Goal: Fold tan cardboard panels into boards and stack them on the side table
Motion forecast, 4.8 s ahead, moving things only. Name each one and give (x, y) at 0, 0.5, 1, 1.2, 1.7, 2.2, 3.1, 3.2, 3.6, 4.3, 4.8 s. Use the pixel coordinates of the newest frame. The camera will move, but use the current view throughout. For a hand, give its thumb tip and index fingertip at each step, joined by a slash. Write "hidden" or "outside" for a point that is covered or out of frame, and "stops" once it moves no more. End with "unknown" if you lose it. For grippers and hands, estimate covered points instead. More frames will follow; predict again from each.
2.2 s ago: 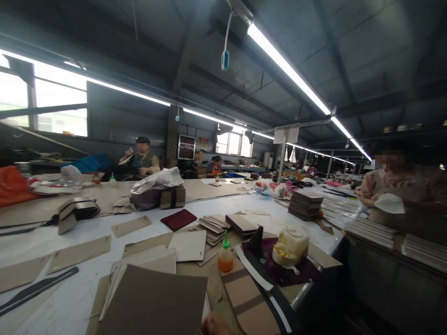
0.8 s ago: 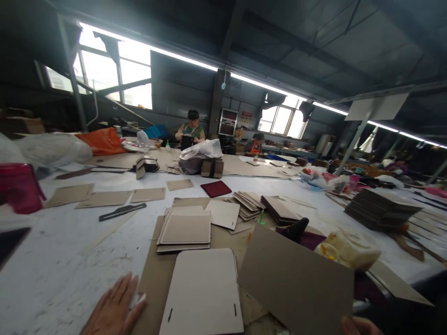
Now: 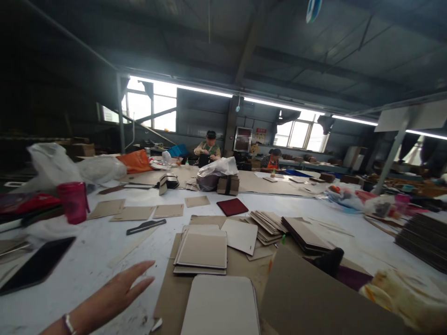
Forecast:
tan rectangular cardboard sheet: hidden hidden hidden (250, 323) (215, 322) (216, 326) (219, 333) stops

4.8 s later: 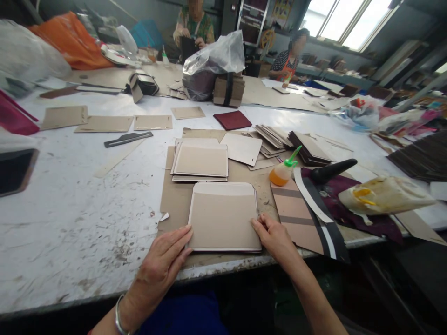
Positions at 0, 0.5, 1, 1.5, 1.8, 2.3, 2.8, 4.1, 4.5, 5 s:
left hand: (186, 252)/(193, 235) (187, 253)/(192, 235) (186, 251)/(193, 236) (186, 252)/(193, 237) (186, 252)/(193, 238) (186, 251)/(194, 232) (185, 252)/(194, 232) (192, 255)/(201, 235) (187, 249)/(196, 229) (190, 246)/(197, 227)

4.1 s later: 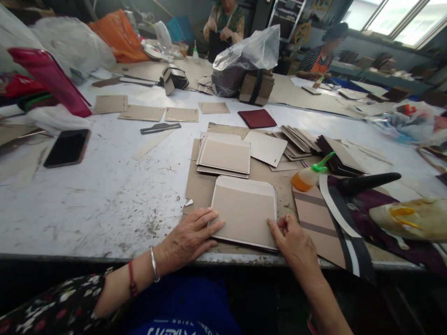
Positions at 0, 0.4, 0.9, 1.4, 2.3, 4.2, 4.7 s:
left hand: (213, 240)/(223, 224) (210, 234)/(219, 218) stops

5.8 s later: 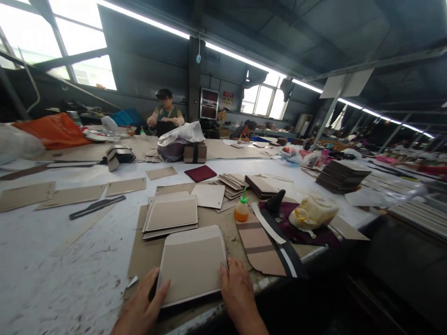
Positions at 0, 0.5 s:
left hand: (161, 283)/(158, 272) (164, 265)/(161, 261)

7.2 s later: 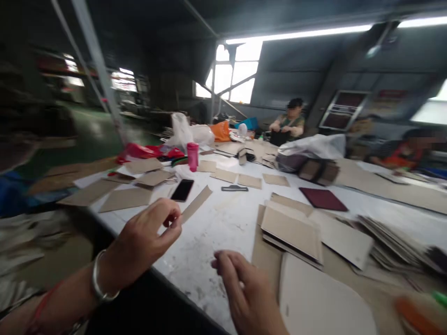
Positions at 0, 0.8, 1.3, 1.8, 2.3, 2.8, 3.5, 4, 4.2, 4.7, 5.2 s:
tan rectangular cardboard sheet: (196, 205) outside (354, 327) outside outside (332, 330) (331, 333) outside outside stops
left hand: (176, 220)/(178, 220) (277, 277)/(276, 256) (304, 291)/(295, 299) (302, 297)/(289, 306) (298, 299)/(287, 308) (290, 298)/(283, 306) (289, 298)/(282, 307) stops

